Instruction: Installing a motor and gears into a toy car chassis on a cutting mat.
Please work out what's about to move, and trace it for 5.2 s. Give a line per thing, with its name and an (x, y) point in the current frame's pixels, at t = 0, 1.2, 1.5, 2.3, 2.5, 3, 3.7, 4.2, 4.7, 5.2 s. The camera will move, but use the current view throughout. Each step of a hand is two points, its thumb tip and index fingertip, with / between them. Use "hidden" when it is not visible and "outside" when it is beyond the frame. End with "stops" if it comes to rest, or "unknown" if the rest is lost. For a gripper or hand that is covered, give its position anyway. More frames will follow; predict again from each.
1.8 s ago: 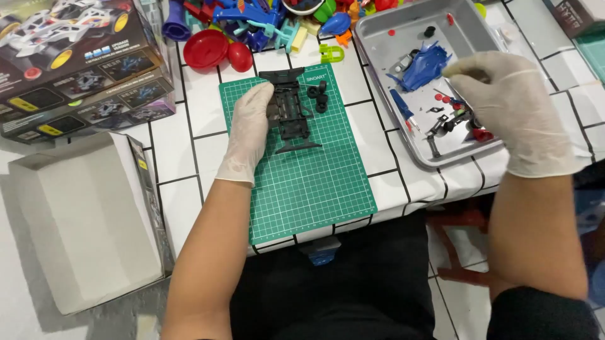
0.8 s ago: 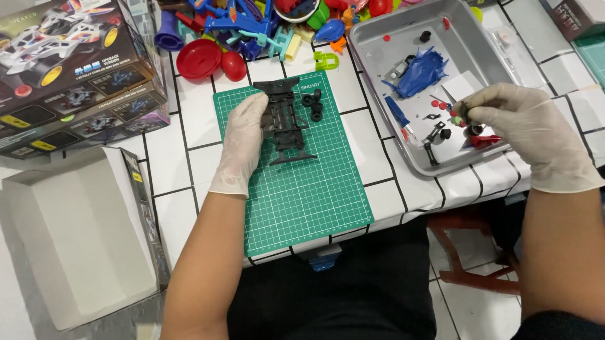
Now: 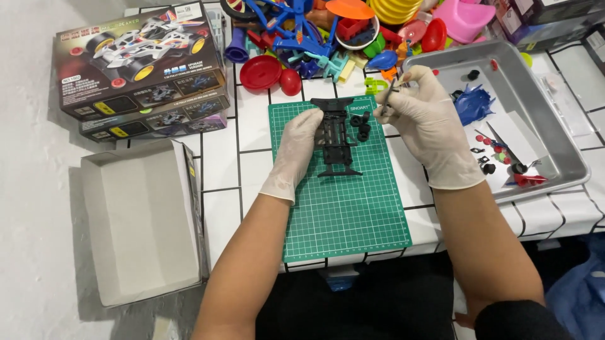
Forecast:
small dark plastic gear cover: (389, 92) (365, 109) (376, 102) (367, 104) (363, 106) (364, 106) (362, 105) (361, 100) (350, 104) (337, 110)
right hand: (387, 96)/(405, 78) (356, 115)/(371, 108) (363, 110)/(375, 103) (364, 109)/(373, 84) (358, 112)/(364, 84) (361, 110)/(368, 88) (358, 112)/(367, 95) (363, 107)/(366, 97) (353, 113)/(359, 100) (344, 119)/(347, 105)

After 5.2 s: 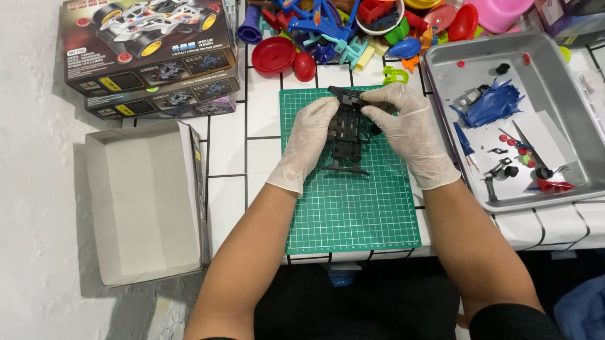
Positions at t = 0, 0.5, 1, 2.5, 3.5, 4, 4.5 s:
left hand: (344, 101)/(345, 97) (342, 105)/(350, 103) (353, 112)/(347, 99) (353, 116)/(353, 101) (351, 102)/(352, 106) stops

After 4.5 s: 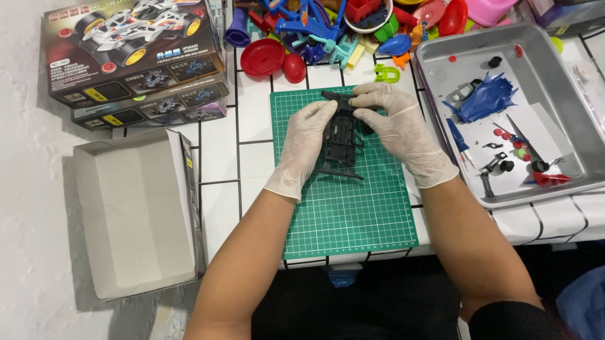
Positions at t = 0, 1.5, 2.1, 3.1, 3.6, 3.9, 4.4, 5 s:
black toy car chassis: (339, 135) (334, 136) (333, 136) (334, 137) (338, 131) (339, 131) (344, 128) (346, 119)
left hand: (340, 105)/(343, 110) (337, 101)/(337, 103) (336, 97)/(330, 99) (339, 104)/(338, 109) (336, 99)/(335, 104) (338, 100)/(335, 98) (337, 104)/(337, 96) (335, 108)/(334, 92)
right hand: (352, 114)/(352, 103) (347, 113)/(343, 102) (349, 112)/(341, 101) (346, 115)/(345, 101) (353, 104)/(355, 98) (353, 103)/(354, 100) (359, 104)/(362, 95) (355, 110)/(360, 102)

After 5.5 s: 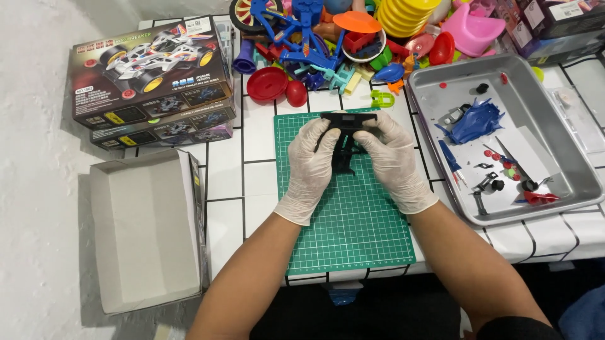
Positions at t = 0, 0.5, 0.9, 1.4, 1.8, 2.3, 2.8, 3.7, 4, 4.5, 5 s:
black toy car chassis: (344, 142) (348, 141) (349, 140) (349, 138) (345, 142) (343, 152) (343, 158) (345, 161) (346, 161) (343, 154) (344, 148)
left hand: (336, 131)/(335, 120) (343, 132)/(340, 118) (345, 134)/(342, 122) (343, 128)/(342, 117) (336, 129)/(335, 120) (336, 126)/(335, 122) (344, 130)/(343, 128) (343, 133)/(342, 136) (345, 133)/(342, 134) (338, 128)/(336, 124) (336, 124)/(337, 118)
right hand: (352, 135)/(356, 126) (354, 138)/(360, 126) (355, 136)/(361, 128) (354, 132)/(362, 124) (347, 135)/(355, 125) (358, 125)/(382, 90) (345, 147)/(340, 112) (341, 144)/(337, 122) (343, 142)/(339, 121) (356, 135)/(349, 106) (355, 123)/(357, 120)

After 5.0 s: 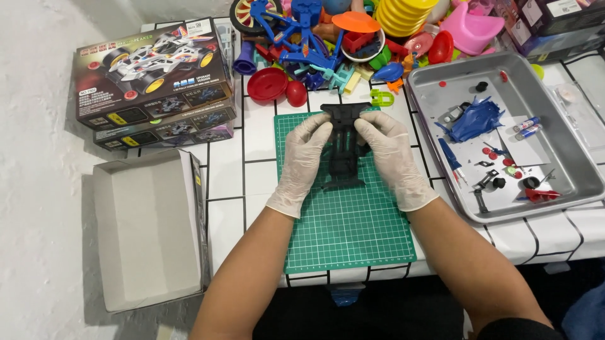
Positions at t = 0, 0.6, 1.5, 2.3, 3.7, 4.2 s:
black toy car chassis: (343, 146) (345, 143) (341, 157) (343, 161) (334, 153) (335, 153)
left hand: (334, 123)/(336, 117) (345, 133)/(338, 127) (344, 129)/(339, 127) (344, 128)/(340, 133) (333, 120)/(331, 125) (335, 118)/(331, 124)
right hand: (354, 122)/(356, 119) (342, 134)/(350, 126) (341, 147)/(342, 108) (347, 146)/(335, 119) (363, 137)/(344, 121) (360, 137)/(338, 123)

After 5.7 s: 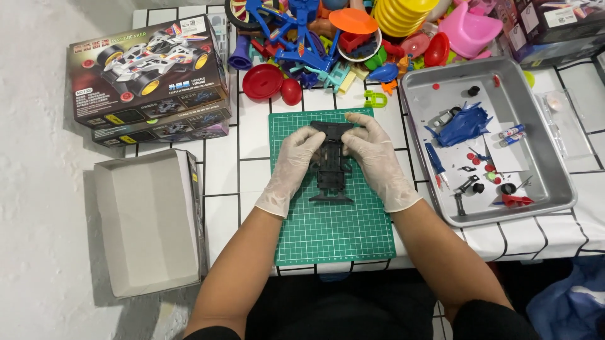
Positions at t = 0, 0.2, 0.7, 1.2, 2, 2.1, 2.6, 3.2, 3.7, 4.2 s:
black toy car chassis: (330, 162) (331, 162) (327, 159) (318, 164) (320, 169) (319, 170) stops
left hand: (328, 135)/(327, 140) (328, 135)/(326, 139) (314, 131)/(314, 138) (306, 136)/(307, 144) (317, 148)/(308, 144) (311, 150)/(299, 142) (387, 193)/(381, 195) (388, 198)/(382, 203) (393, 215)/(387, 219) (362, 210)/(369, 213)
right hand: (341, 138)/(347, 114) (343, 137)/(348, 116) (379, 118)/(379, 140) (414, 134)/(376, 127) (424, 177)/(379, 151) (430, 179)/(379, 152) (432, 205)/(370, 158) (415, 213)/(376, 162) (443, 212)/(375, 163) (468, 220)/(397, 164)

